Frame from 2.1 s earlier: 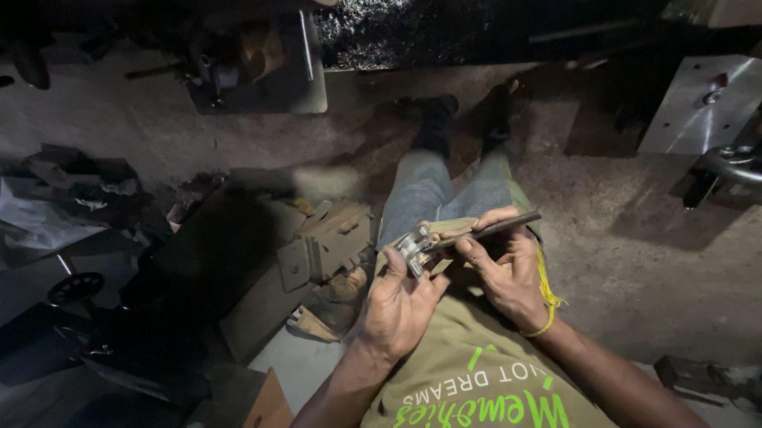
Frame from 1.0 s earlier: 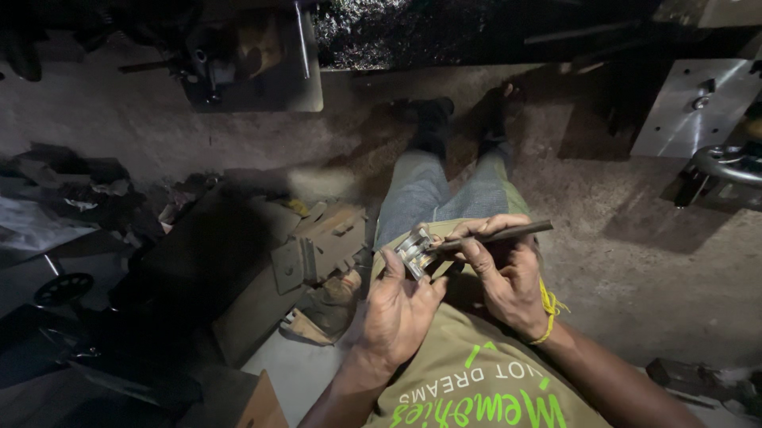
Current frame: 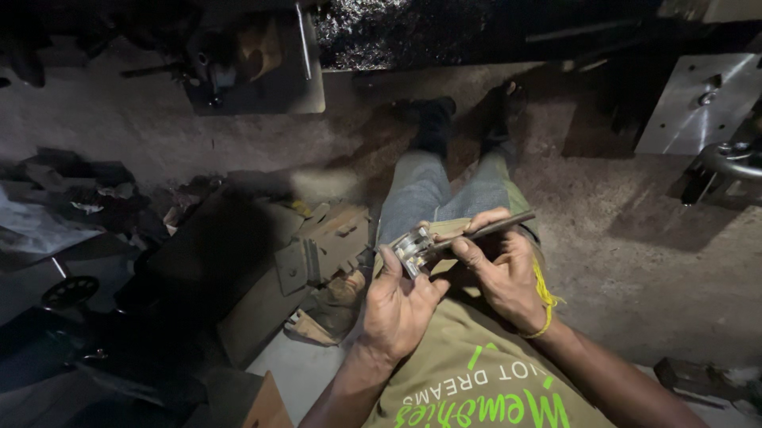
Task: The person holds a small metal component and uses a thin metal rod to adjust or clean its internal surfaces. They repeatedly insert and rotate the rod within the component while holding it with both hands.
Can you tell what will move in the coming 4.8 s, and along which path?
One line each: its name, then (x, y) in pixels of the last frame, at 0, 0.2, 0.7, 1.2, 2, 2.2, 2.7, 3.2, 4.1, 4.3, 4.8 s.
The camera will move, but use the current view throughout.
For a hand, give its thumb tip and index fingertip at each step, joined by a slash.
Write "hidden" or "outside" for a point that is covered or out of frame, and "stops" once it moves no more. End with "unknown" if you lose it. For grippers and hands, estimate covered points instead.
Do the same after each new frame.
thin pointed metal rod: (479, 232) (470, 244) (459, 279) (483, 241) (471, 245) (474, 241) (472, 235) (489, 242) (478, 248) stops
left hand: (382, 245)/(421, 223) (381, 247)/(426, 233) (388, 257)/(413, 227) (377, 264)/(412, 243) (382, 263)/(409, 248) (380, 253)/(416, 238) (373, 252)/(419, 239) (383, 262)/(414, 246) (382, 254)/(420, 236) stops
right hand: (457, 243)/(466, 230) (450, 252)/(462, 238) (450, 285)/(441, 272) (459, 249)/(475, 236) (453, 257)/(459, 244) (452, 251)/(462, 238) (457, 247)/(464, 234) (465, 251)/(478, 235) (456, 258)/(470, 246) stops

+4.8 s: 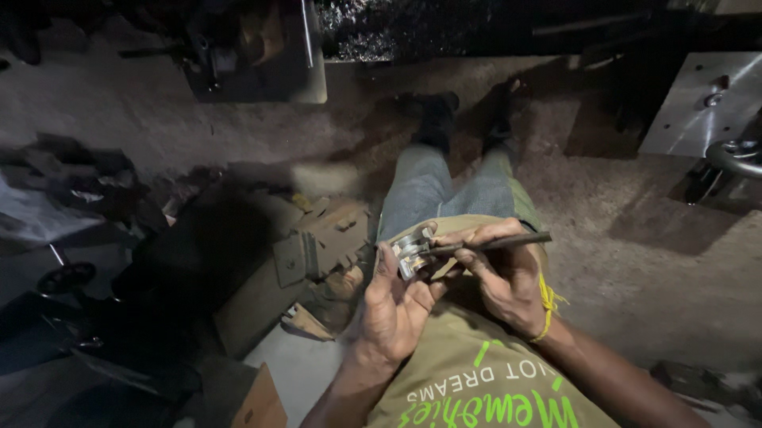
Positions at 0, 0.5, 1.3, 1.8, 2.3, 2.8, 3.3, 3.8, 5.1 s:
thin pointed metal rod: (485, 245) (489, 248) (481, 311) (465, 316) (498, 275) (480, 298) (452, 311) (498, 272) (494, 275)
left hand: (381, 247)/(422, 234) (376, 246)/(433, 230) (402, 297)/(429, 229) (403, 282)/(416, 231) (380, 274)/(423, 232) (385, 286)/(421, 236) (402, 271)/(418, 236) (375, 271)/(422, 233) (377, 265)/(423, 234)
right hand: (462, 253)/(478, 238) (465, 252)/(481, 241) (454, 307)/(458, 285) (444, 306)/(438, 287) (466, 273)/(486, 263) (451, 304)/(458, 287) (447, 302)/(431, 281) (472, 274)/(485, 261) (465, 277)/(478, 266)

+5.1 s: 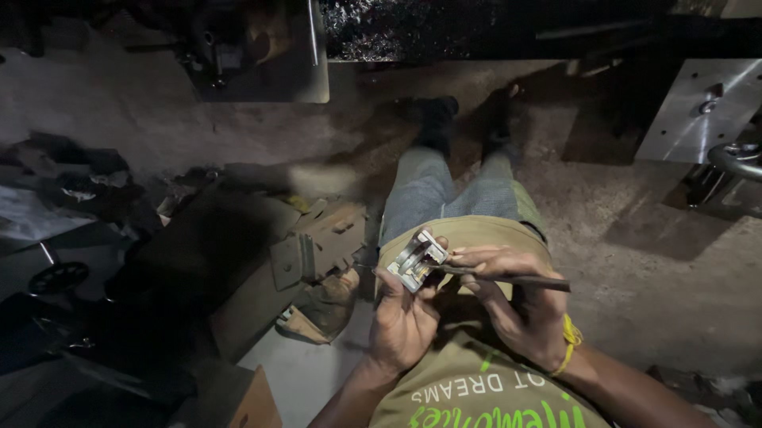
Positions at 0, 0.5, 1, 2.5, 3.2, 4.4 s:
small curved silver metal component: (417, 262) (420, 263) (422, 269) (405, 280) (404, 276) (400, 276)
thin pointed metal rod: (500, 277) (492, 257) (491, 251) (478, 275) (467, 299) (479, 289)
left hand: (380, 266)/(426, 236) (390, 271)/(431, 243) (388, 268)/(437, 241) (366, 281)/(426, 266) (372, 281)/(426, 265) (358, 275)/(415, 253)
right hand: (470, 278)/(484, 267) (464, 268)/(475, 256) (466, 263)/(478, 253) (448, 290)/(460, 274) (441, 303)/(447, 288) (452, 293)/(476, 275)

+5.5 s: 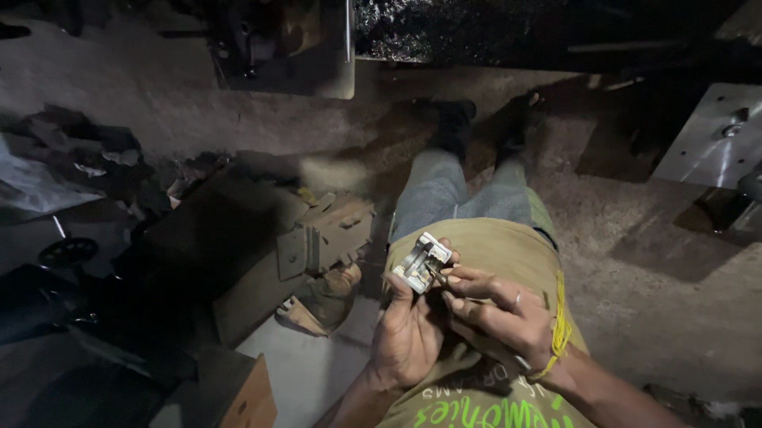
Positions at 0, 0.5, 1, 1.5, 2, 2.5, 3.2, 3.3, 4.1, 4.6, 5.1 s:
small curved silver metal component: (423, 263) (416, 265) (425, 265) (421, 266) (426, 259) (412, 262) (423, 267) (422, 267) (402, 268) (415, 271) (415, 288)
thin pointed metal rod: (479, 321) (500, 311) (498, 317) (493, 317) (467, 317) (503, 309) (503, 314) (503, 314) (547, 305) (499, 305) (557, 261)
left hand: (386, 274)/(441, 247) (377, 273)/(437, 249) (382, 271)/(448, 248) (380, 278)/(441, 246) (392, 266)/(438, 251) (376, 267)/(431, 245) (388, 285)/(436, 251) (387, 284)/(433, 249) (366, 282)/(416, 256) (380, 280)/(429, 257) (380, 298)/(418, 258)
right hand: (454, 318)/(450, 301) (467, 308)/(482, 301) (465, 317)/(475, 306) (455, 318)/(471, 306) (453, 319)/(450, 301) (474, 307)/(488, 302) (467, 313)/(475, 302) (464, 316)/(474, 302) (514, 302)/(529, 301) (466, 308)/(482, 300) (512, 274)/(519, 244)

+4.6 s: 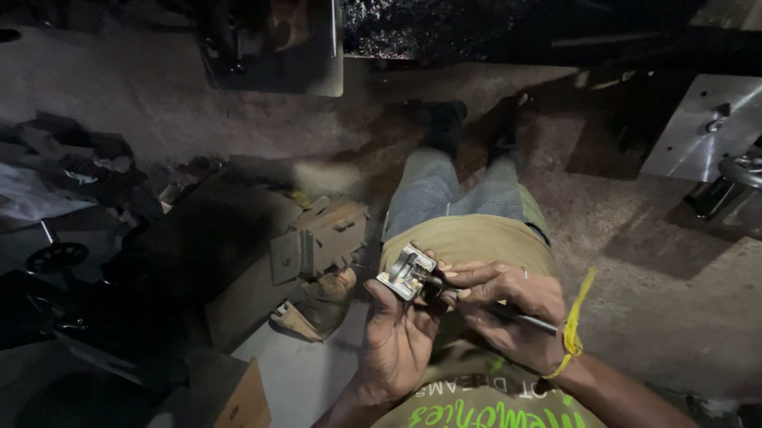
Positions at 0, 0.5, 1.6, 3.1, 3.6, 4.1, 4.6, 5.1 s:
small curved silver metal component: (407, 272) (407, 289) (408, 271) (411, 267) (405, 280) (409, 270) (413, 273) (393, 275)
thin pointed metal rod: (491, 304) (546, 259) (483, 327) (475, 313) (683, 245) (491, 316) (492, 302) (613, 238)
left hand: (372, 282)/(421, 259) (372, 300)/(409, 259) (366, 289)/(422, 245) (375, 285)/(430, 250) (365, 293)/(416, 264) (370, 284)/(417, 249) (390, 294)/(416, 253) (385, 296)/(399, 267)
right hand: (458, 308)/(473, 299) (503, 273)/(509, 243) (455, 334)/(464, 319) (451, 318)/(459, 308) (640, 240)/(659, 232) (467, 318)/(473, 311) (460, 303)/(471, 300) (583, 208)/(593, 198)

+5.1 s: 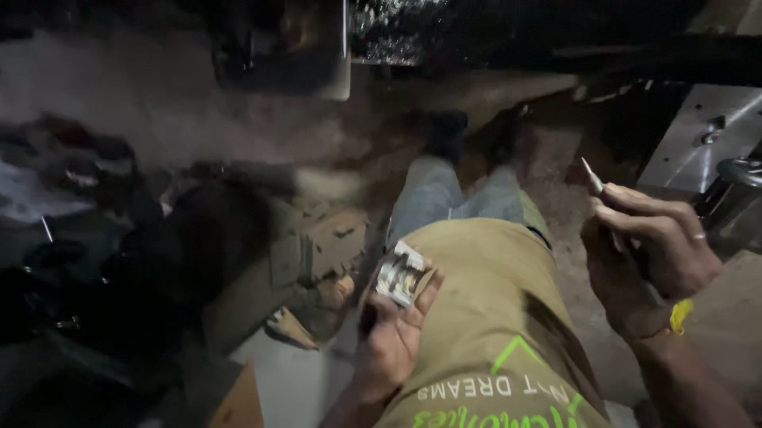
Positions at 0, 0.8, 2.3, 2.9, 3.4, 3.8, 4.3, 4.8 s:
small curved silver metal component: (400, 275) (419, 275) (423, 261) (424, 262) (423, 269) (429, 270) (435, 274) (433, 268)
thin pointed metal rod: (623, 235) (503, 301) (482, 330) (501, 290) (607, 244) (550, 294) (504, 324) (500, 322)
left hand: (393, 295)/(407, 267) (393, 299)/(421, 250) (411, 284)/(422, 252) (402, 286)/(426, 247) (395, 276)/(429, 254) (388, 268)/(448, 257) (395, 269)/(452, 259) (399, 267)/(461, 259)
right hand: (593, 206)/(603, 196) (470, 303)/(467, 292) (471, 331)/(447, 293) (470, 300)/(475, 290) (554, 236)/(571, 225) (517, 293)/(529, 284) (491, 332)/(479, 306) (479, 330)/(471, 297)

